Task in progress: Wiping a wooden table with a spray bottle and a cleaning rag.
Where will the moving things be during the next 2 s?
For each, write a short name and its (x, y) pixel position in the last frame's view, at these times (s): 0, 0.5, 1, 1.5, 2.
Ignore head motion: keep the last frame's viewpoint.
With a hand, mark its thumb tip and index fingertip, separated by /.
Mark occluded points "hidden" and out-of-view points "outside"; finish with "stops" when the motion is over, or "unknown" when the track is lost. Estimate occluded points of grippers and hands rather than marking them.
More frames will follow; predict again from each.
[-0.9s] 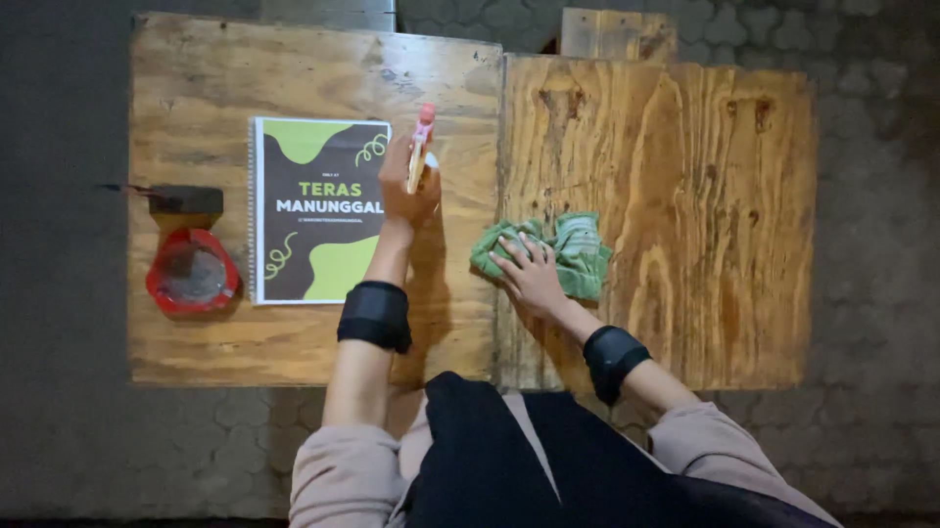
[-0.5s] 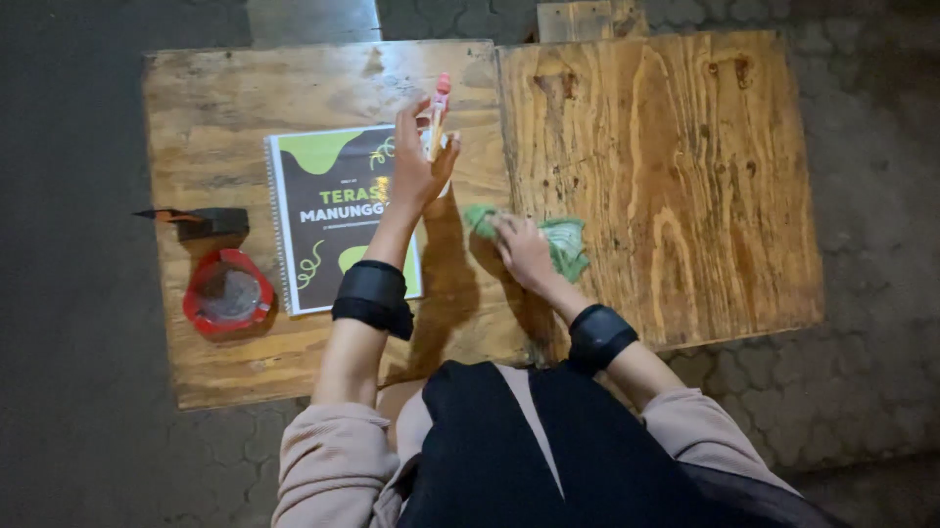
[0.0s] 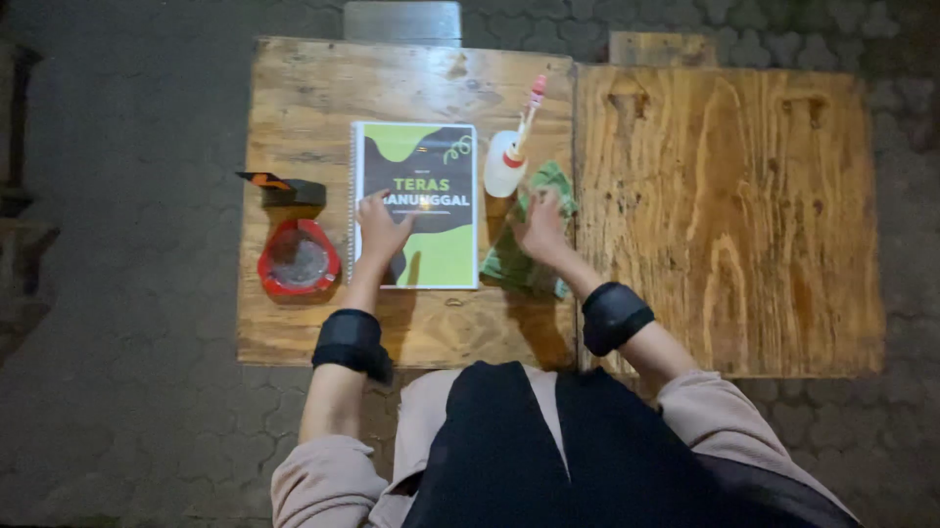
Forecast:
green cleaning rag: (535, 238) (557, 218) (557, 218) (557, 218) hidden
spiral-bound menu book: (416, 205) (429, 189) (420, 183) (426, 200) (610, 231)
left hand: (417, 213)/(386, 189) (401, 218)/(364, 204) (385, 215)/(367, 192) (366, 247)/(350, 213) (483, 250)/(475, 220)
right hand: (514, 216)/(535, 185) (487, 207)/(484, 212) (474, 213)/(475, 204) (486, 233)/(503, 194) (617, 240)/(639, 194)

